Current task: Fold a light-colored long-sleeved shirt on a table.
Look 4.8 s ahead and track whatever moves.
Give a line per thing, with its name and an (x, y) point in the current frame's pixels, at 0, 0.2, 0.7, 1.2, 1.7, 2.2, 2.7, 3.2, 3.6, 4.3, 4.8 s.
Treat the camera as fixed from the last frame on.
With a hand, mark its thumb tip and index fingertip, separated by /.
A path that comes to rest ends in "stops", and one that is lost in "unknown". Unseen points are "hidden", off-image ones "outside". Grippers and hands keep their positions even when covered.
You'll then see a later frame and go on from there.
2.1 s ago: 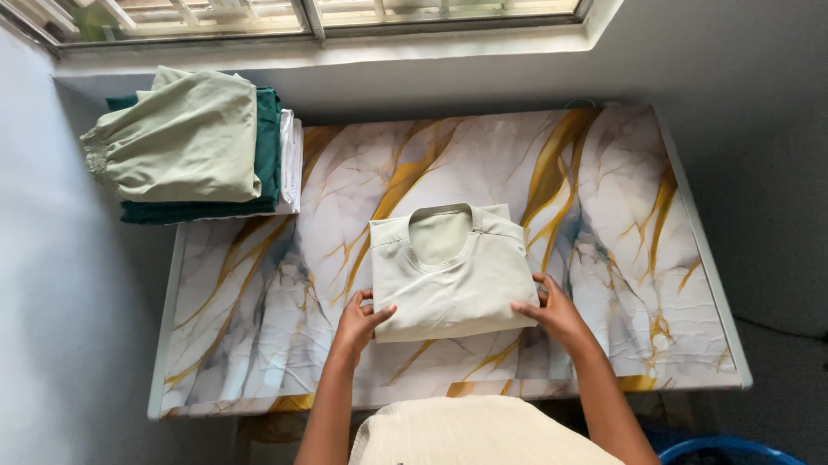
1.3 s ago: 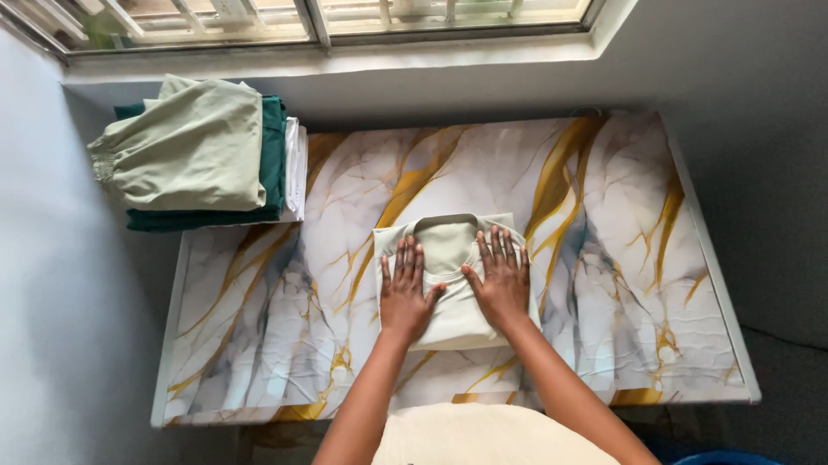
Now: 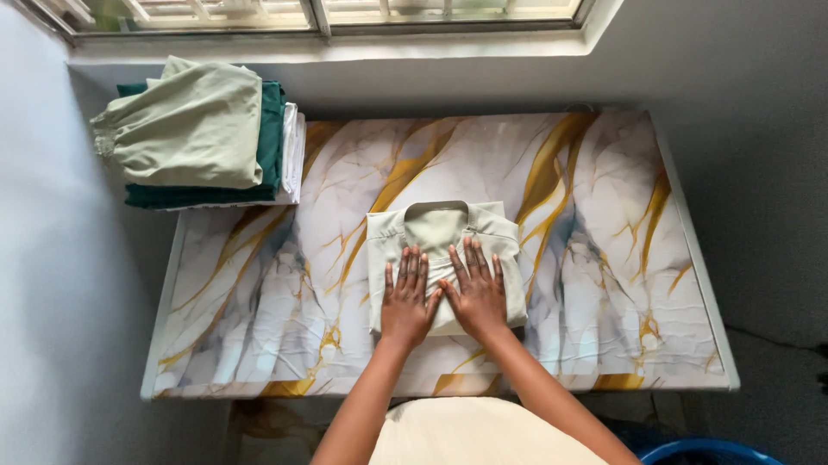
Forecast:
left hand: (441, 289)/(422, 253) (441, 289)/(422, 253) (392, 292)/(359, 264) (388, 307)/(381, 303) (369, 302)/(362, 301) (399, 235)/(397, 240) (400, 232)/(396, 206) (378, 275)/(372, 273) (373, 284)/(362, 276) (383, 293)/(370, 282) (380, 258)/(357, 241)
right hand: (441, 281)/(452, 245) (443, 283)/(456, 247) (505, 270)/(525, 242) (502, 300)/(512, 297) (514, 295)/(528, 292) (433, 258)/(434, 245) (432, 253)/(442, 248) (401, 234)/(414, 230) (398, 238)/(410, 232) (402, 227)/(409, 224) (463, 265)/(466, 244)

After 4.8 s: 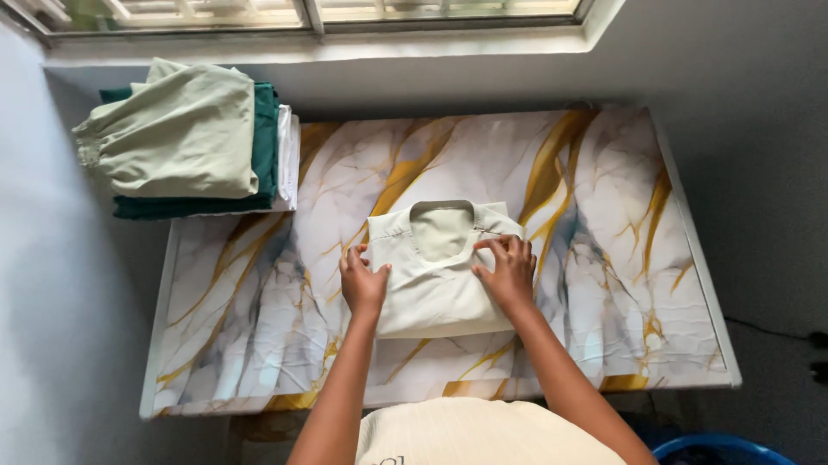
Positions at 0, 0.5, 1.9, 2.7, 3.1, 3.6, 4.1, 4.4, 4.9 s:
folded pale green shirt: (444, 271) (444, 271) (449, 274) (448, 275) (399, 276) (262, 287) (177, 230) (147, 129) (149, 131)
left hand: (389, 266)/(365, 249) (432, 276)/(422, 257) (387, 270)/(371, 262) (395, 276)/(388, 270) (333, 282)/(333, 266) (182, 286)/(204, 273) (89, 230)/(110, 214) (64, 125)/(76, 117) (48, 130)/(57, 132)
right hand: (474, 272)/(477, 250) (485, 257)/(487, 233) (505, 250)/(512, 266) (496, 258)/(489, 247) (457, 255)/(449, 245) (316, 277)/(320, 263) (234, 194)/(244, 189) (204, 101)/(212, 100) (221, 118)/(243, 120)

